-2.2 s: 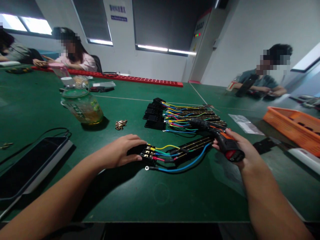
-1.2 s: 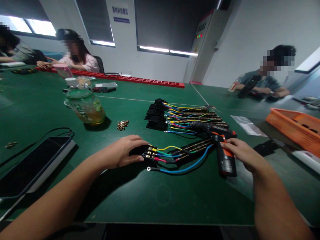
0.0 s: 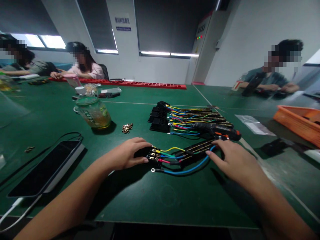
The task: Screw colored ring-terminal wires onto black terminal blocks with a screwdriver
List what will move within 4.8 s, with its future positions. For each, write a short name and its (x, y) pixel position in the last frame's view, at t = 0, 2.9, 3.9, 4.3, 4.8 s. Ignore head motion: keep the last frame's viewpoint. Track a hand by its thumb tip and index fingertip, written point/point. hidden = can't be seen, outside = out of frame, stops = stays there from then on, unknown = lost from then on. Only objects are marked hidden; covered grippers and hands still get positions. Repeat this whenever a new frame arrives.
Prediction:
left hand: (148, 159)/(154, 148) (150, 161)/(153, 148) (149, 163)/(153, 146) (146, 154)/(151, 143) (142, 137)/(145, 137)
right hand: (208, 151)/(211, 146) (232, 187)/(223, 166) (153, 221)/(151, 223) (161, 226)/(151, 224) (157, 231)/(154, 222)

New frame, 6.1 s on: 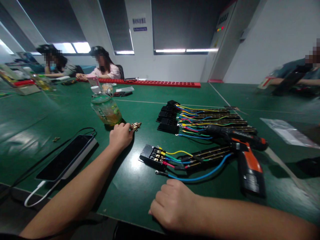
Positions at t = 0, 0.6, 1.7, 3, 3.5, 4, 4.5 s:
yellow ring-terminal wire: (178, 152) (178, 152) (165, 147) (164, 145) (162, 146) (161, 149) (161, 150)
left hand: (133, 129)/(131, 129) (132, 129)/(130, 131) (135, 131)/(132, 131) (137, 132)/(138, 130) (139, 130)/(137, 130) (140, 130)/(138, 129) (142, 131)/(140, 129)
right hand: (150, 209)/(160, 211) (154, 194)/(162, 196) (166, 148)/(162, 142) (163, 147)/(161, 148) (163, 146)/(162, 150) (162, 149)/(164, 155) (163, 150)/(164, 155)

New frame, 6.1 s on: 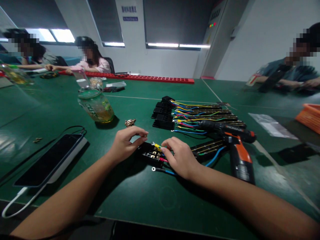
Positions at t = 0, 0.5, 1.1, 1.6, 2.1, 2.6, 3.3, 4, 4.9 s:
small brass screw: (147, 136) (150, 139) (151, 141) (152, 142) (153, 142) (153, 143) (153, 144) (153, 144) (153, 147)
left hand: (146, 137)/(147, 135) (148, 142)/(149, 139) (149, 144)/(150, 142) (150, 145)/(151, 143) (150, 145)/(151, 144) (150, 146)/(152, 145) (151, 146)/(153, 146) stops

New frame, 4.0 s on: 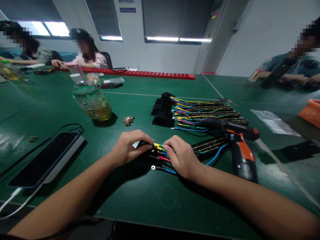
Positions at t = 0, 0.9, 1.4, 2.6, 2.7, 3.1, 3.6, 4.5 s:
left hand: (151, 146)/(153, 145) (151, 147)/(152, 146) (150, 151)/(152, 142) (145, 155)/(150, 147) stops

